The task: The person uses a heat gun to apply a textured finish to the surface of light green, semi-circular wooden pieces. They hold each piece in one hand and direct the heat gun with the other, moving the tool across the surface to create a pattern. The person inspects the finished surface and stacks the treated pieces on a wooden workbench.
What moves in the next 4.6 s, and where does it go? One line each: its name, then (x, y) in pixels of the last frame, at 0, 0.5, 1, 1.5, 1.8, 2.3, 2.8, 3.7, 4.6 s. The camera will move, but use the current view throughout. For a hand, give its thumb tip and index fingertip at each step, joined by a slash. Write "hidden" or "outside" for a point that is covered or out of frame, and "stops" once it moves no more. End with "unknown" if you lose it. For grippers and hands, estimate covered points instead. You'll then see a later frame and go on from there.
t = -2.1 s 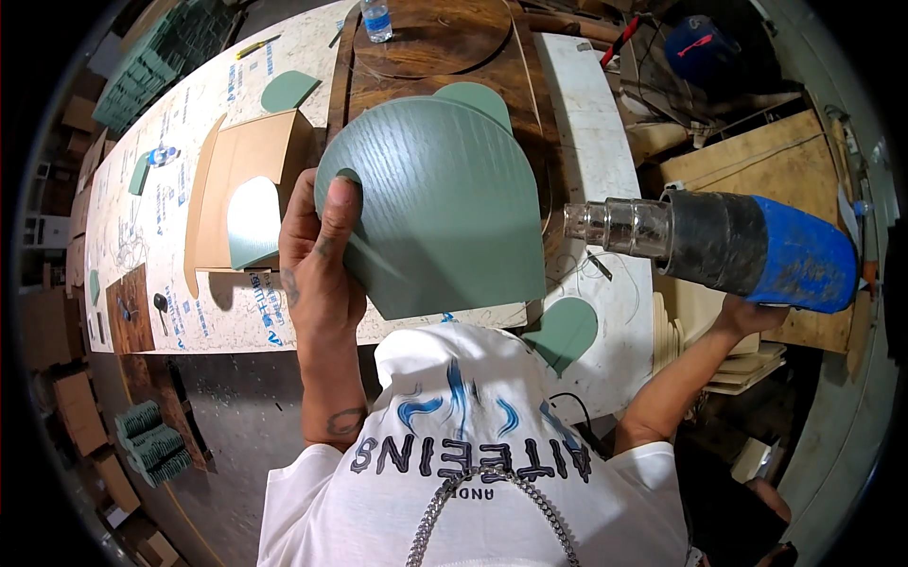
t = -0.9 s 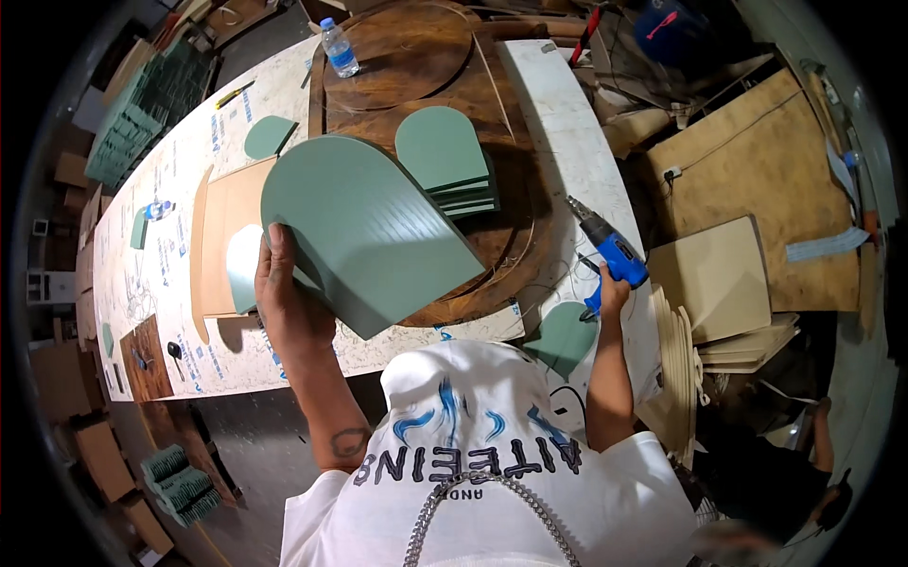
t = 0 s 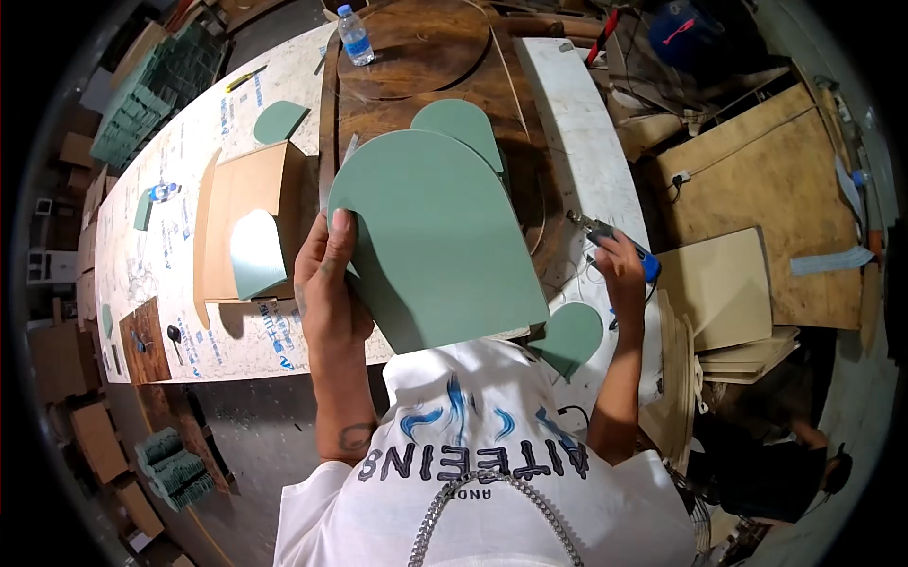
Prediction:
green arch-shaped wooden panel: (434, 241) (438, 279) (417, 276) (409, 279) (408, 276) (397, 262) (397, 251) (431, 275) (412, 255)
left hand: (333, 213)/(363, 198) (328, 236)/(352, 223) (304, 246)/(324, 224) (296, 252)/(318, 227) (289, 254)/(315, 230) (275, 264)/(292, 218) (281, 261)/(309, 221) (324, 260)/(359, 220) (293, 267)/(306, 216)
right hand: (601, 251)/(605, 237) (501, 415)/(545, 255) (492, 409)/(536, 276) (494, 397)/(528, 292) (495, 394)/(528, 301) (488, 365)/(533, 290) (510, 339)/(560, 317) (499, 373)/(535, 308) (522, 354)/(565, 270)

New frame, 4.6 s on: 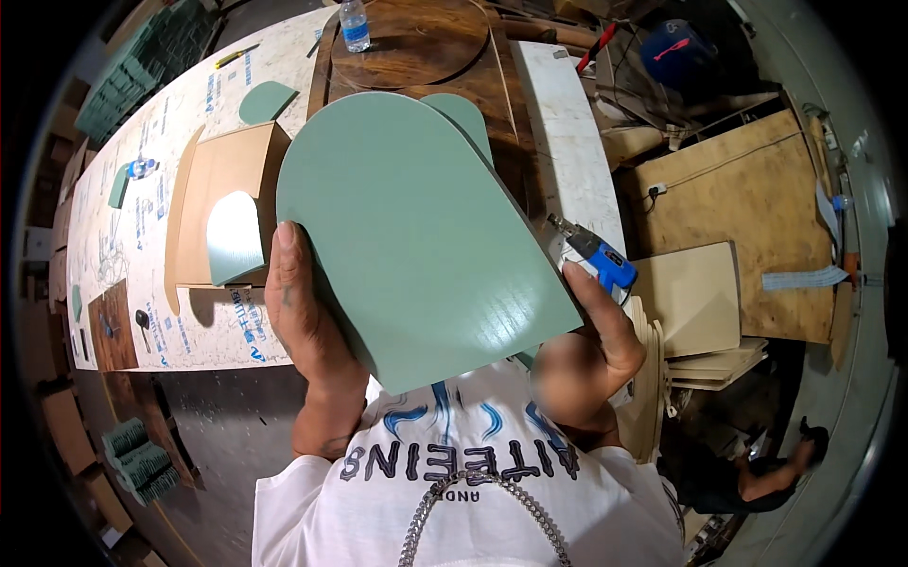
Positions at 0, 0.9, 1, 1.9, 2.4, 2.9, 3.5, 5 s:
green arch-shaped wooden panel: (420, 244) (441, 260) (450, 259) (488, 302) (473, 291) (427, 224) (415, 246) (424, 273)
left hand: (286, 251)/(301, 197) (330, 226)/(377, 207) (344, 222)/(391, 208) (474, 271)/(516, 289) (449, 253)/(481, 269) (314, 231)/(350, 220) (287, 279)/(310, 243) (305, 276)/(339, 255)
right hand: (529, 349)/(575, 268) (511, 364)/(587, 318) (505, 367)/(590, 299) (486, 336)/(531, 282) (483, 342)/(505, 315) (537, 325)/(615, 231) (518, 297)/(545, 237) (527, 324)/(573, 280)

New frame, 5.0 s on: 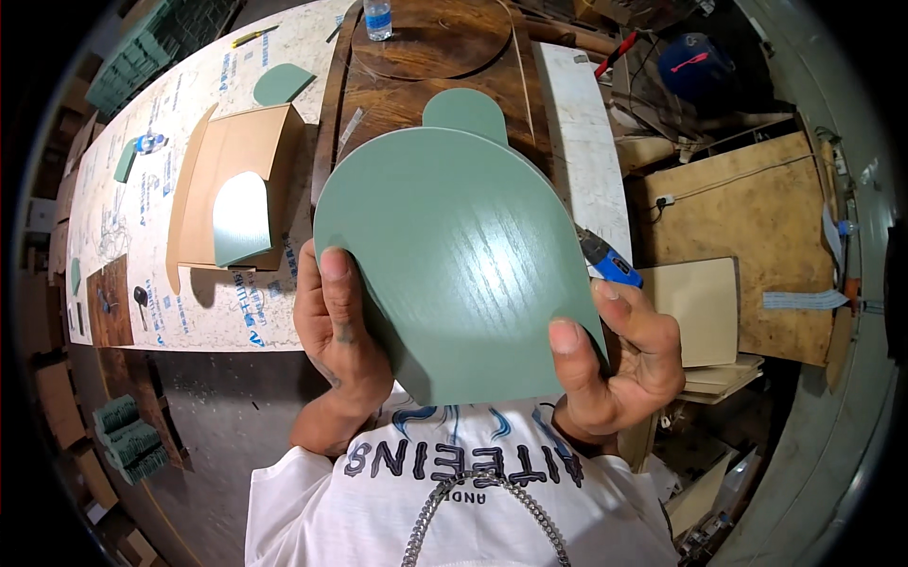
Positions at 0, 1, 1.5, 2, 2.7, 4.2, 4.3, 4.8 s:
green arch-shaped wooden panel: (454, 266) (448, 256) (445, 251) (439, 246) (396, 229) (454, 309) (453, 302) (471, 329)
left hand: (326, 261)/(361, 242) (313, 265)/(340, 234) (310, 245)/(342, 230) (308, 245)/(332, 226) (264, 246)/(287, 211) (275, 273)/(393, 214) (329, 265)/(394, 228) (384, 297)/(404, 257)
right hand: (554, 326)/(606, 285) (584, 289)/(577, 246) (583, 302)/(581, 230) (569, 264)/(563, 235) (563, 307)/(563, 242) (546, 279)/(534, 253) (555, 282)/(543, 244) (593, 290)/(592, 247)

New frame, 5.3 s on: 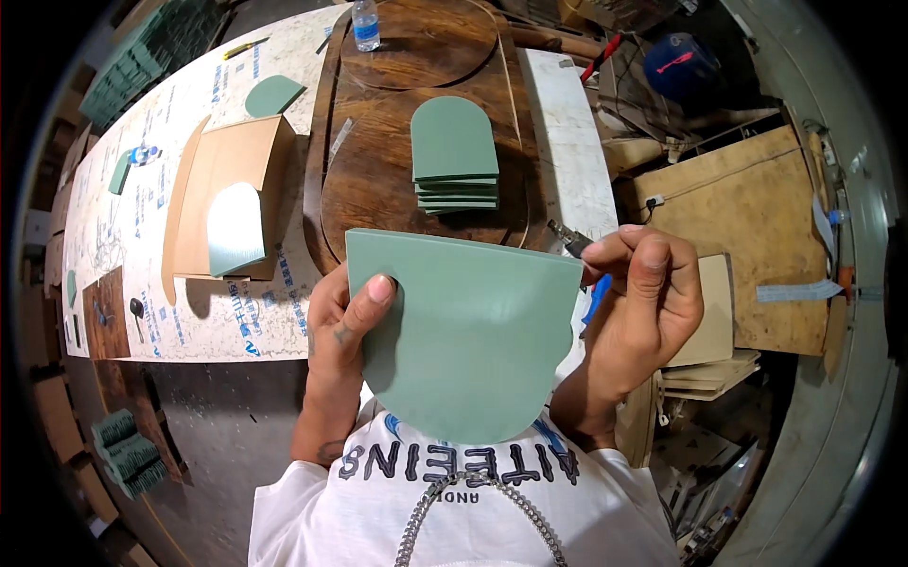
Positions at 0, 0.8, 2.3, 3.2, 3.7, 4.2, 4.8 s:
green arch-shaped wooden panel: (463, 332) (467, 323) (498, 307) (436, 168) (381, 135) (390, 122) (389, 122)
blue and black heat gun: (582, 249) (582, 249) hidden (594, 259) (645, 236) (691, 272) (661, 324)
left hand: (388, 281)/(409, 262) (400, 273)/(418, 261) (405, 242)/(443, 250) (338, 234)/(362, 198) (300, 230)/(318, 187) (306, 232)/(326, 179) (299, 234)/(322, 181)
right hand: (648, 240)/(627, 244) (595, 252)/(574, 256) (619, 280)/(605, 265) (589, 279)/(600, 288) (634, 261)/(641, 260) (669, 288)/(691, 279) (658, 314)/(686, 305)

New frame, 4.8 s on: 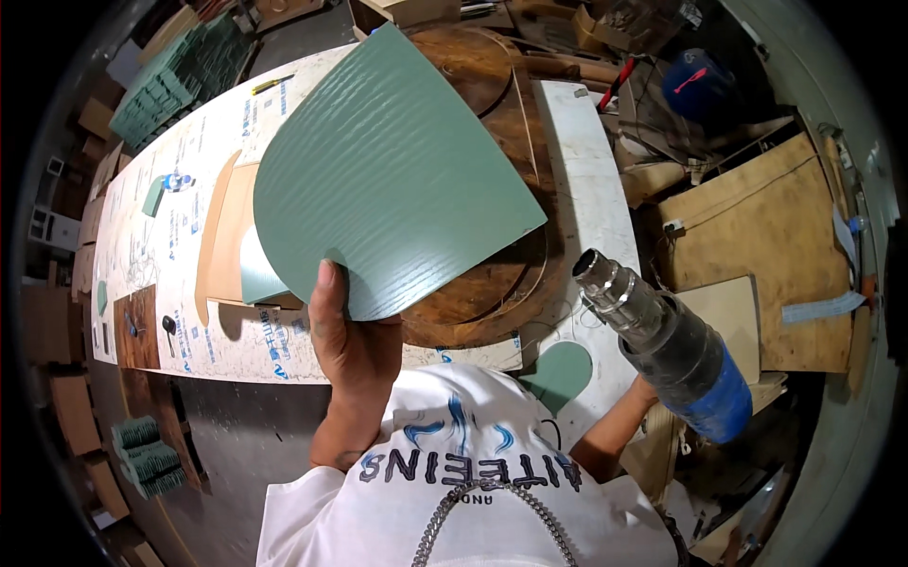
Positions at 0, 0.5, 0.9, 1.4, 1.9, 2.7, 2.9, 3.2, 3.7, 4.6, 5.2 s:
green arch-shaped wooden panel: (390, 181) (382, 181) (409, 184) (418, 194) (417, 190) (404, 186) (403, 187) (406, 189) (413, 195) (385, 196) (406, 202)
blue and black heat gun: (674, 354) (673, 346) (666, 356) (664, 353) (664, 352) (662, 340) (662, 342) (662, 341) (659, 342) (650, 251) (609, 284)
left hand: (316, 280)/(335, 235) (308, 282)/(330, 241) (332, 266)/(354, 234) (353, 259)/(379, 239) (353, 262)/(383, 232) (343, 270)/(366, 233) (343, 269)/(367, 235) (343, 271)/(367, 237) (352, 262)/(378, 241) (335, 269)/(358, 239) (346, 258)/(368, 243)
right hand: (671, 345)/(699, 334) (663, 340)/(696, 328) (683, 337)/(714, 331) (690, 336)/(713, 330) (687, 334)/(718, 331) (672, 349)/(699, 332) (668, 338)/(688, 324) (671, 322)/(687, 321) (662, 349)/(685, 332) (635, 279)/(639, 284) (595, 297)/(593, 301)

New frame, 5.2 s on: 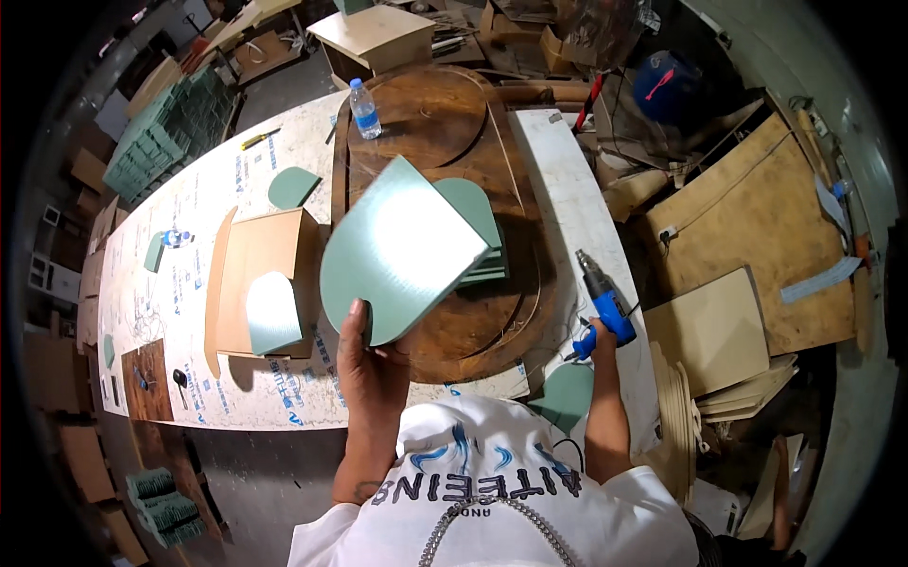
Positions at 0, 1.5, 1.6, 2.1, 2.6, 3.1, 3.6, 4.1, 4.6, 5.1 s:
green arch-shaped wooden panel: (400, 251) (515, 359) (518, 375) (525, 369) (525, 371) (540, 361) (543, 372) (507, 355) (503, 367) (511, 377)
blue and black heat gun: (604, 301) (565, 302) stops
left hand: (352, 306)/(370, 291) (461, 415)/(504, 328) (466, 444)/(512, 359) (438, 436)/(484, 402) (421, 429)/(471, 409) (329, 345)/(371, 335) (436, 391)/(408, 363) (420, 377)/(400, 323) (424, 383)/(407, 314) (422, 404)/(419, 332)
right hand: (592, 316)/(592, 319) (544, 313)/(531, 304) (540, 331)/(537, 314) (549, 354)/(557, 323) (546, 361)/(562, 325) (568, 350)/(569, 335) (588, 362)/(605, 337) (587, 358)/(590, 322) (590, 370)/(596, 321) (591, 380)/(599, 328)

